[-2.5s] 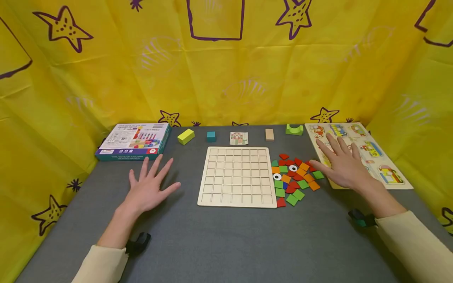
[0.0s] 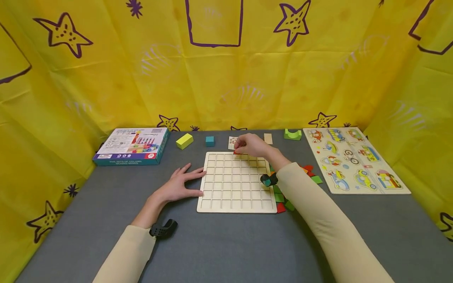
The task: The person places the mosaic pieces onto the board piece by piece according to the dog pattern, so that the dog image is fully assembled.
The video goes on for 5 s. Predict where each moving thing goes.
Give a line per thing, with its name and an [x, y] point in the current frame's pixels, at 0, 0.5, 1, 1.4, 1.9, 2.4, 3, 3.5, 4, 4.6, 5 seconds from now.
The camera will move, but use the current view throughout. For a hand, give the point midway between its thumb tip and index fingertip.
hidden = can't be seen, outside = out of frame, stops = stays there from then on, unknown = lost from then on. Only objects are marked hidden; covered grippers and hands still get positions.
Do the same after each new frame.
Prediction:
red quarter-circle tile: [236, 153] [221, 156] stops
right hand: [233, 151] [216, 154] [216, 157] [222, 152] [260, 154] [282, 160] [278, 166] [278, 167] [275, 171] [271, 177] [272, 174]

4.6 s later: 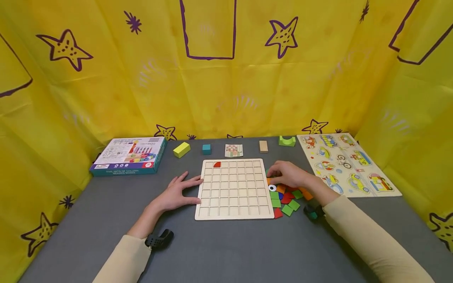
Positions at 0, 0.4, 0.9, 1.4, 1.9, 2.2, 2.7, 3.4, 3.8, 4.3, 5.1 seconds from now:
orange square tile: [270, 180] [271, 180] [257, 166] [237, 162] [227, 162] stops
right hand: [267, 182] [267, 179] [253, 164] [233, 160] [222, 159] [221, 161] [223, 162] [259, 157] [276, 163] [273, 173] [272, 176]

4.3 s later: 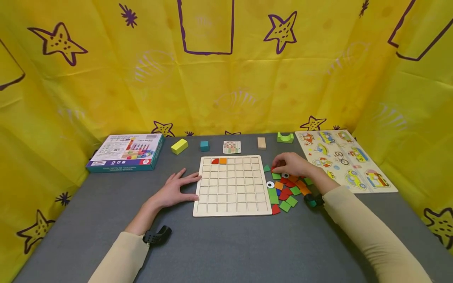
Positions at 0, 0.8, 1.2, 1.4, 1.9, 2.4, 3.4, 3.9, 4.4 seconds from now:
red quarter-circle tile: [275, 169] [273, 169] [270, 165] [264, 162] [249, 159] [238, 158] [230, 160] stops
right hand: [271, 170] [270, 173] [266, 164] [260, 163] [245, 159] [232, 157] [226, 161] [235, 158] [260, 159]

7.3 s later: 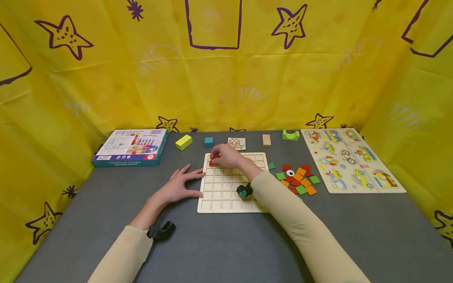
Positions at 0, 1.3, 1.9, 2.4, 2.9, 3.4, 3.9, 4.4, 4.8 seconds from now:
orange square tile: [301, 171] [301, 171] [301, 171] [301, 171] [301, 171] [301, 170] [268, 161] [254, 160] [276, 159]
right hand: [208, 161] [214, 159] [257, 158] [285, 165] [298, 171] [297, 170] [264, 160] [251, 158] [273, 156]

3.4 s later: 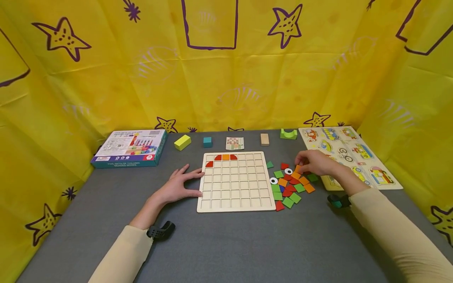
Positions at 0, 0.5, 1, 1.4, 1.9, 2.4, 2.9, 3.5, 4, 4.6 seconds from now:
orange square tile: [299, 168] [266, 160] [252, 159] [274, 158] [279, 159] stops
green square tile: [279, 174] [279, 174] [279, 174] [279, 174] [279, 174] [279, 173] [277, 170] [234, 163] [208, 169] [208, 171]
right hand: [295, 168] [262, 159] [249, 157] [271, 155] [282, 160] [277, 173] [275, 169] [231, 161] [204, 168] [206, 171]

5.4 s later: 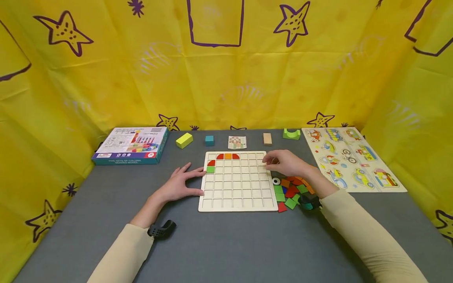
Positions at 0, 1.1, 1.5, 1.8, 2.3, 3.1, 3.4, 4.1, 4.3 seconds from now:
red quarter-circle tile: hidden [286, 167] [285, 167] [284, 166] [264, 165] [220, 177] [211, 178] stops
right hand: [262, 167] [285, 168] [284, 166] [282, 164] [261, 165] [216, 176] [208, 176] [206, 180] [205, 180]

